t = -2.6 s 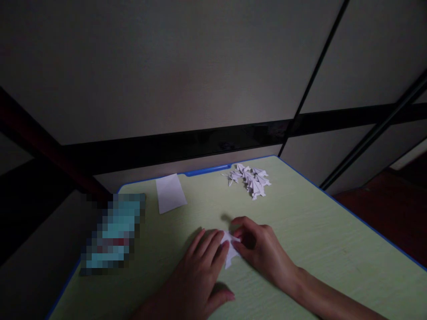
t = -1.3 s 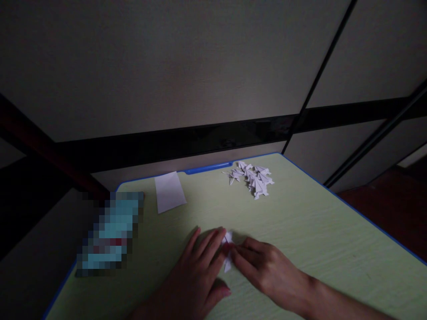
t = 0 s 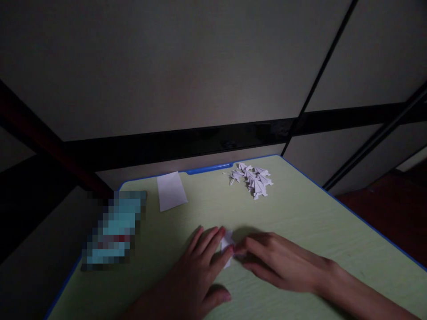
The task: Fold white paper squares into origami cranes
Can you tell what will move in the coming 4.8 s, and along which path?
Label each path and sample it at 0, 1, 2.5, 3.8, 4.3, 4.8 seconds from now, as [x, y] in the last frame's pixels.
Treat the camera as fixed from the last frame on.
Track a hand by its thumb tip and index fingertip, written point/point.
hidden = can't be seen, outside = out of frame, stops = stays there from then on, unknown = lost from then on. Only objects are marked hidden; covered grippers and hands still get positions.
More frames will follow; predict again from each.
white folded origami figure: [227, 248] [227, 247] [222, 249] [218, 246] [215, 249] [218, 247]
left hand: [227, 298]/[237, 251] [226, 299]/[236, 252] [216, 247]/[219, 248] [200, 234]/[210, 221] [202, 247]/[218, 221] [215, 247]/[218, 248]
right hand: [249, 266]/[242, 261] outside/[234, 262] [227, 248]/[229, 251] [225, 258]/[221, 264] [226, 249]/[216, 248] [220, 249]/[220, 241]

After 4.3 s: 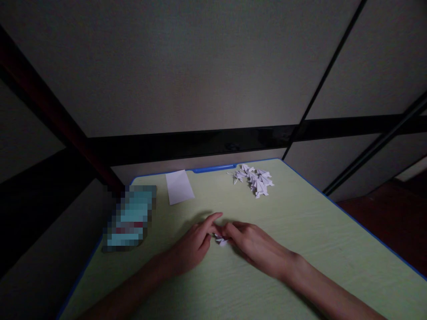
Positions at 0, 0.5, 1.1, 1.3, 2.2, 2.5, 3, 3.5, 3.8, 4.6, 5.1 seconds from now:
white folded origami figure: [220, 238] [223, 237] [224, 237] [224, 236] [224, 233] [224, 234] [227, 233] [219, 229] [215, 233] [215, 231] [221, 236]
left hand: [209, 237]/[223, 215] [220, 237]/[224, 238] [219, 234]/[218, 235] [219, 233]/[219, 235] [221, 258]/[228, 250] [222, 258]/[229, 249] [206, 233]/[210, 220] [213, 229]/[204, 216] [204, 222]/[204, 208] [199, 224]/[202, 219] [211, 237]/[223, 233]
right hand: [231, 238]/[221, 237] [225, 239]/[225, 232] [226, 237]/[228, 231] [229, 233]/[227, 232] [232, 254]/[229, 255] [236, 260]/[229, 256] [235, 231]/[233, 232] [226, 237]/[234, 235] [237, 243]/[236, 252] [216, 243]/[218, 226] [231, 222]/[221, 224]

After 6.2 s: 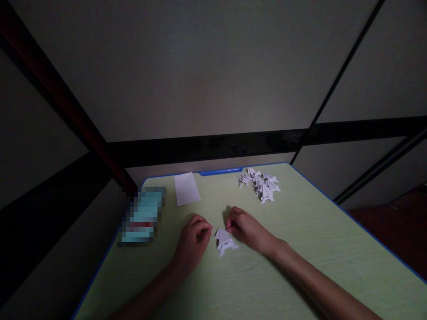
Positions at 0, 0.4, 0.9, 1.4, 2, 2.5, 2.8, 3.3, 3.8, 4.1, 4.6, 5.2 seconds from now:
white folded origami figure: [225, 241] [225, 241] [225, 244] [225, 251] [227, 248] [223, 246] [223, 243] [222, 244] [218, 232] [215, 228] stops
left hand: [208, 231]/[215, 232] [210, 234]/[215, 238] [211, 233]/[214, 238] [209, 238]/[218, 238] [216, 237]/[219, 246] [215, 236]/[220, 239] [214, 234]/[214, 245] [214, 235]/[214, 245] [211, 228]/[210, 232] [210, 226]/[207, 231] [216, 228]/[217, 231] [219, 232]/[211, 227]
right hand: [231, 229]/[229, 231] [232, 230]/[227, 231] [220, 238]/[221, 229] [222, 248]/[222, 237] [219, 240]/[221, 234] [216, 238]/[221, 228] [220, 235]/[225, 222] [225, 233]/[227, 219] [219, 240]/[224, 221] [220, 237]/[223, 223] [218, 232]/[224, 227] [213, 237]/[221, 225]

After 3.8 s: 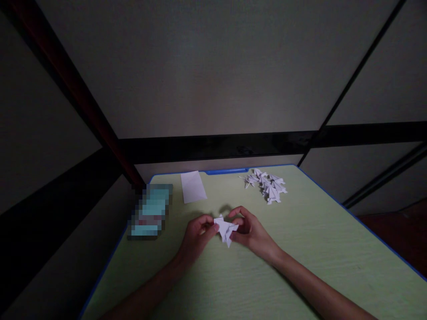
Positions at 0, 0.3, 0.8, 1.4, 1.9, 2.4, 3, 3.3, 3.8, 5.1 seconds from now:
white folded origami figure: [225, 230] [223, 226] [224, 226] [224, 226] [225, 224] [233, 220] [294, 194] [287, 193] stops
white paper sheet: [193, 187] [193, 187] [193, 187] [193, 187] [193, 187] [193, 187] [193, 187] [193, 187] [193, 187] [228, 239]
left hand: [219, 226]/[217, 230] [217, 224]/[214, 229] [223, 226]/[224, 229] [226, 230]/[218, 226] [226, 232]/[220, 219] [225, 227]/[215, 210] [223, 226]/[219, 216] [223, 226]/[220, 218] [223, 228]/[222, 224] [222, 221]/[223, 219]
right hand: [226, 238]/[231, 219] [228, 235]/[230, 221] [225, 230]/[231, 225] [221, 235]/[229, 224] [226, 228]/[236, 221] [234, 224]/[240, 219] [295, 193]/[297, 195] [288, 192]/[290, 195] [293, 201]/[293, 206] [241, 237]/[248, 247]

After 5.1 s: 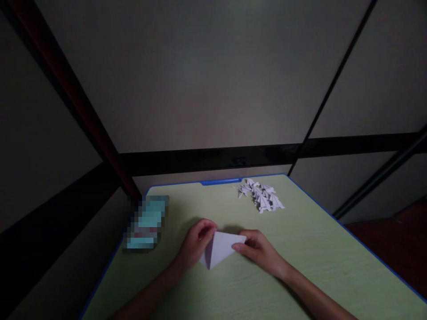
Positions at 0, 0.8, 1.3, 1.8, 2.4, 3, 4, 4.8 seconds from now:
white paper sheet: [220, 248] [222, 248] [234, 248] [234, 250] [233, 249] [235, 257] [232, 243] [227, 239]
left hand: [215, 230]/[216, 228] [222, 234]/[225, 235] [227, 237]/[233, 239] [226, 239]/[232, 247] [227, 237]/[232, 243] [229, 248]/[224, 264] [223, 237]/[221, 254] [220, 233]/[217, 250]
right hand: [232, 246]/[239, 255] [234, 255]/[231, 259] [239, 236]/[245, 245] [237, 237]/[245, 248] [240, 235]/[247, 242] [238, 240]/[249, 243] [234, 244]/[243, 232] [235, 235]/[235, 249]

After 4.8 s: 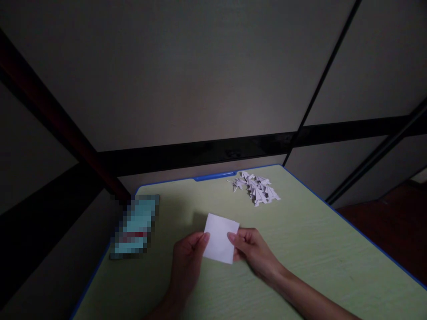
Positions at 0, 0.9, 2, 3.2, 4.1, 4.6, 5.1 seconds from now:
white paper sheet: [221, 238] [228, 262] [239, 270] [223, 244] stops
left hand: [213, 233]/[211, 250] [224, 245]/[224, 246] [227, 247]/[223, 263] [222, 245]/[225, 249] [224, 240]/[226, 243] [222, 241]/[224, 255] [223, 241]/[224, 253]
right hand: [229, 233]/[230, 247] [236, 242]/[245, 256] [240, 249]/[247, 260] [235, 237]/[239, 246] [236, 232]/[240, 244] [226, 241]/[230, 233] [232, 227]/[237, 251]

